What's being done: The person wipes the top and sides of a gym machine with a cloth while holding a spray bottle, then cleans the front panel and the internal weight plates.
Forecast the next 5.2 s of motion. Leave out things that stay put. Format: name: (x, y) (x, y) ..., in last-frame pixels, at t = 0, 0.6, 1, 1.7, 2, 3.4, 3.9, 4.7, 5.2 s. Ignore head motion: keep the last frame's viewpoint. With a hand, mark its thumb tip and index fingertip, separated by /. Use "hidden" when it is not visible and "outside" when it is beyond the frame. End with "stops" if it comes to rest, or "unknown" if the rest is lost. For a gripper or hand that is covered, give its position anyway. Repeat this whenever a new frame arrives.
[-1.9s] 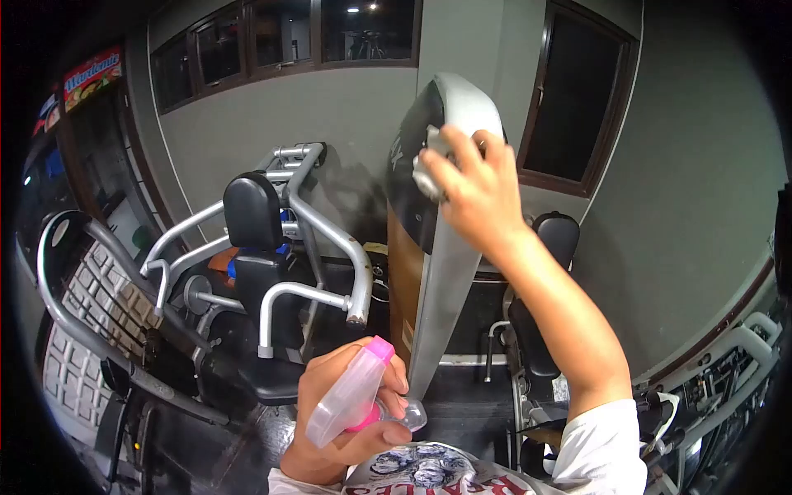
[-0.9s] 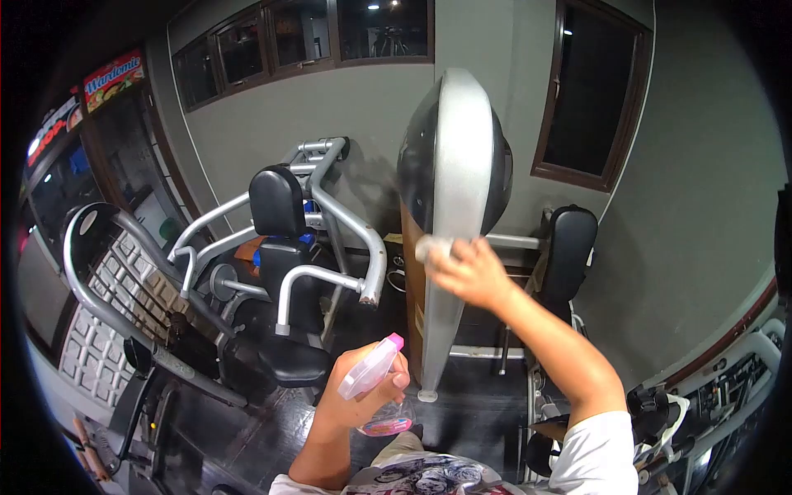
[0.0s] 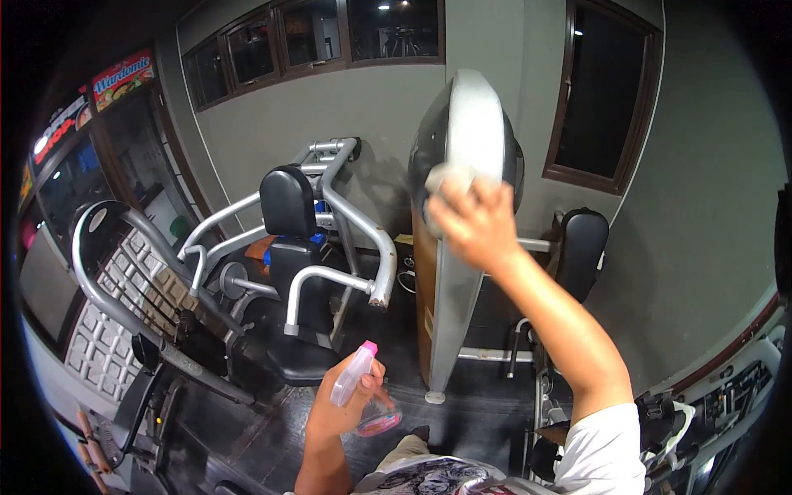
clear spray bottle with pink nozzle: (368, 392) (374, 406) (376, 396) (382, 380) (367, 369) (205, 304) (250, 296) (318, 287) (313, 317)
light grey cleaning cloth: (450, 189) (449, 196) (444, 219) (450, 187) (441, 257) (470, 186) (451, 234) (453, 187) (443, 263)
left hand: (372, 373)/(380, 378) (398, 389)/(390, 395) (399, 378)/(392, 383) (406, 364)/(399, 367) (389, 354)/(383, 357) (166, 357)/(248, 308) (206, 343)/(291, 294) (337, 286)/(339, 283) (331, 314)/(331, 312)
right hand: (445, 218)/(440, 203) (450, 231)/(438, 217) (459, 252)/(449, 242) (455, 219)/(447, 203) (444, 289)/(438, 279) (478, 216)/(454, 181) (457, 247)/(437, 231) (462, 208)/(439, 192) (442, 292)/(432, 278)

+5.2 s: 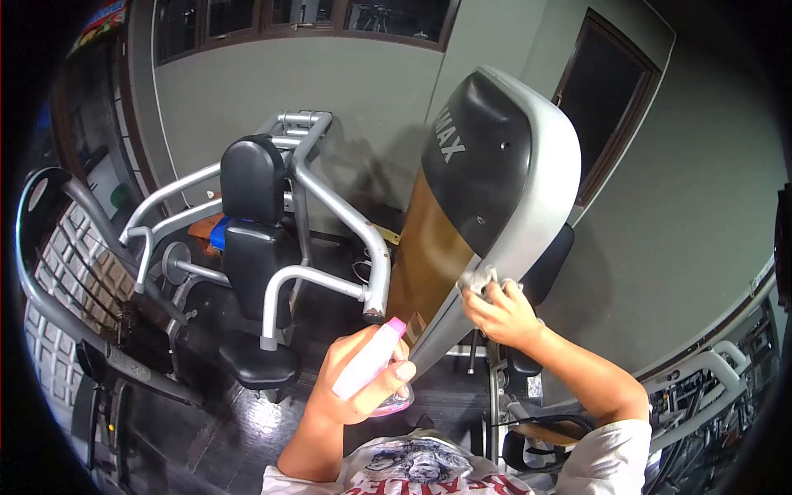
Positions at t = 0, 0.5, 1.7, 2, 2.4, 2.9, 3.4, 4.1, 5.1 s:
clear spray bottle with pink nozzle: (376, 370) (354, 389) (351, 387) (342, 384) (373, 381) (394, 382) (352, 402) (391, 338) (393, 373)
light grey cleaning cloth: (480, 282) (523, 183) (551, 91) (467, 250) (584, 127) (528, 206) (504, 196) (552, 116) (531, 80)
left hand: (407, 366)/(399, 361) (382, 383)/(378, 378) (373, 378)/(370, 376) (365, 377)/(362, 375) (398, 373)/(393, 372) (419, 376)/(414, 372) (374, 390)/(366, 391) (412, 333)/(410, 333) (415, 363)/(411, 363)
right hand: (477, 312)/(469, 297) (511, 225)/(504, 201) (522, 112)/(521, 108) (466, 288)/(469, 281) (557, 142)/(562, 125) (523, 199)/(529, 189) (484, 226)/(484, 215) (548, 127)/(549, 104) (532, 87)/(527, 86)

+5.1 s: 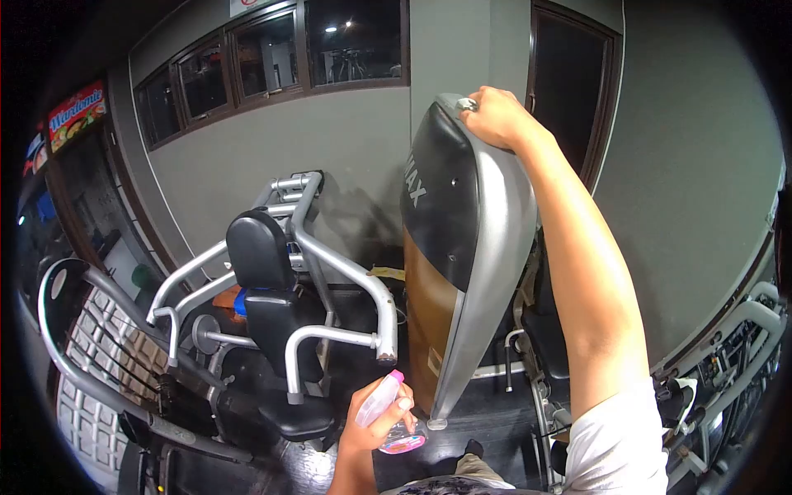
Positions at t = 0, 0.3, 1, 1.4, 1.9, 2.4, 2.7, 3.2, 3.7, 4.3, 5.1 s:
clear spray bottle with pink nozzle: (389, 412) (388, 416) (432, 344) (421, 338) (419, 346) (412, 387) (367, 410) (411, 386) (477, 348) (534, 297) (544, 273)
light grey cleaning cloth: (468, 105) (487, 150) (506, 309) (481, 235) (455, 100) (459, 124) (493, 214) (511, 190) (464, 93) (545, 177) (503, 115)
left hand: (407, 401)/(405, 402) (406, 406)/(405, 406) (469, 328)/(454, 329) (443, 324)/(439, 326) (439, 331)/(436, 331) (431, 370)/(430, 372) (382, 393)/(384, 391) (428, 371)/(428, 371) (486, 338)/(475, 330) (540, 293)/(524, 276) (545, 273)/(536, 260)
right hand: (469, 113)/(468, 111) (488, 164)/(487, 145) (493, 317)/(499, 299) (486, 242)/(476, 217) (460, 108)/(459, 103) (466, 132)/(464, 124) (497, 235)/(487, 204) (517, 207)/(505, 175) (462, 97)/(463, 90) (535, 185)/(544, 160) (503, 114)/(500, 114)

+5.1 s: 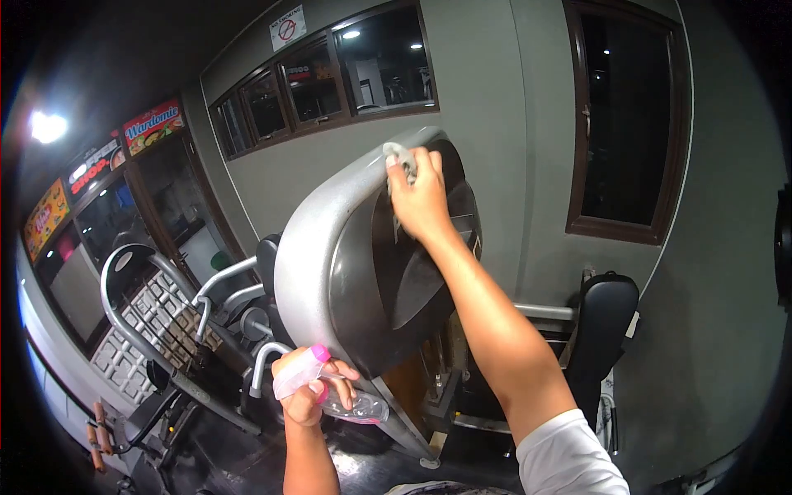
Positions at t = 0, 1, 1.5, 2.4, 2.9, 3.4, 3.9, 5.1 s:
clear spray bottle with pink nozzle: (324, 385) (321, 384) (319, 384) (322, 382) (317, 380) (314, 385) (316, 392) (262, 437)
light grey cleaning cloth: (400, 161) (367, 337) (365, 286) (387, 292) (385, 287) (350, 306) (331, 203) (326, 350)
left hand: (314, 386)/(332, 367) (314, 385)/(333, 366) (316, 386)/(332, 369) (311, 382)/(330, 369) (310, 384)/(331, 372) (315, 387)/(332, 375) (320, 391)/(331, 376) (267, 430)/(275, 431)
right hand: (390, 162)/(402, 159) (366, 355)/(345, 341) (368, 311)/(344, 280) (378, 309)/(366, 279) (378, 299)/(371, 273) (359, 333)/(329, 297) (338, 221)/(320, 191) (333, 362)/(305, 331)

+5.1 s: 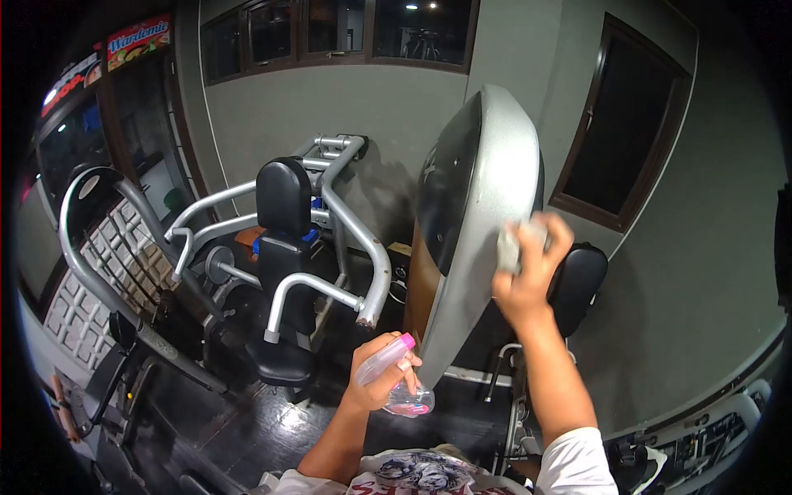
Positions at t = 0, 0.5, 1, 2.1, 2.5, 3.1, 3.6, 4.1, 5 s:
clear spray bottle with pink nozzle: (395, 374) (358, 402) (370, 411) (320, 411) (307, 403) (310, 416) (324, 414) (330, 413) (316, 415)
light grey cleaning cloth: (516, 245) (460, 308) (489, 124) (439, 342) (465, 160) (439, 314) (464, 244) (483, 186) (459, 235)
left hand: (408, 360)/(412, 360) (371, 393)/(374, 385) (387, 408)/(388, 399) (340, 407)/(338, 399) (325, 396)/(323, 391) (327, 412)/(324, 408) (342, 412)/(339, 408) (349, 410)/(346, 406) (333, 411)/(331, 407)
right hand: (504, 261)/(507, 225) (451, 323)/(431, 307) (488, 137)/(489, 112) (423, 363)/(417, 350) (473, 189)/(468, 170) (443, 334)/(435, 326) (466, 271)/(456, 252) (495, 207)/(478, 184) (465, 252)/(453, 237)

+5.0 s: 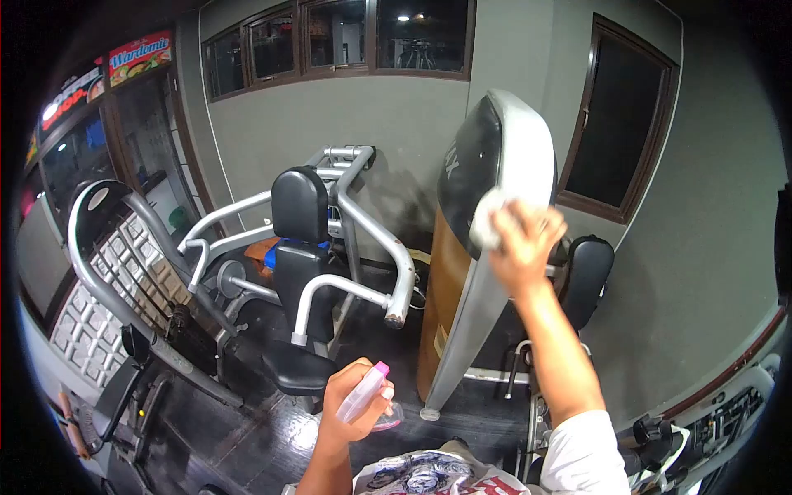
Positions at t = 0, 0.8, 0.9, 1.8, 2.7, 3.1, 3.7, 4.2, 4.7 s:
clear spray bottle with pink nozzle: (370, 398) (358, 401) (355, 398) (345, 381) (348, 385) (340, 392) (354, 404) (360, 402) (393, 395)
light grey cleaning cloth: (494, 217) (497, 239) (482, 282) (513, 98) (486, 155) (479, 238) (473, 296) (480, 309) (515, 243)
left hand: (387, 392)/(385, 389) (375, 394)/(374, 391) (370, 391)/(370, 388) (358, 374)/(359, 370) (365, 377)/(364, 374) (357, 386)/(356, 381) (368, 396)/(368, 393) (378, 397)/(377, 394) (408, 391)/(409, 388)
right hand: (499, 232)/(489, 218) (492, 259)/(490, 238) (477, 301)/(470, 287) (508, 109)/(516, 97) (494, 178)/(483, 158) (482, 266)/(475, 256) (471, 324)/(465, 316) (472, 334)/(464, 330) (517, 263)/(508, 244)

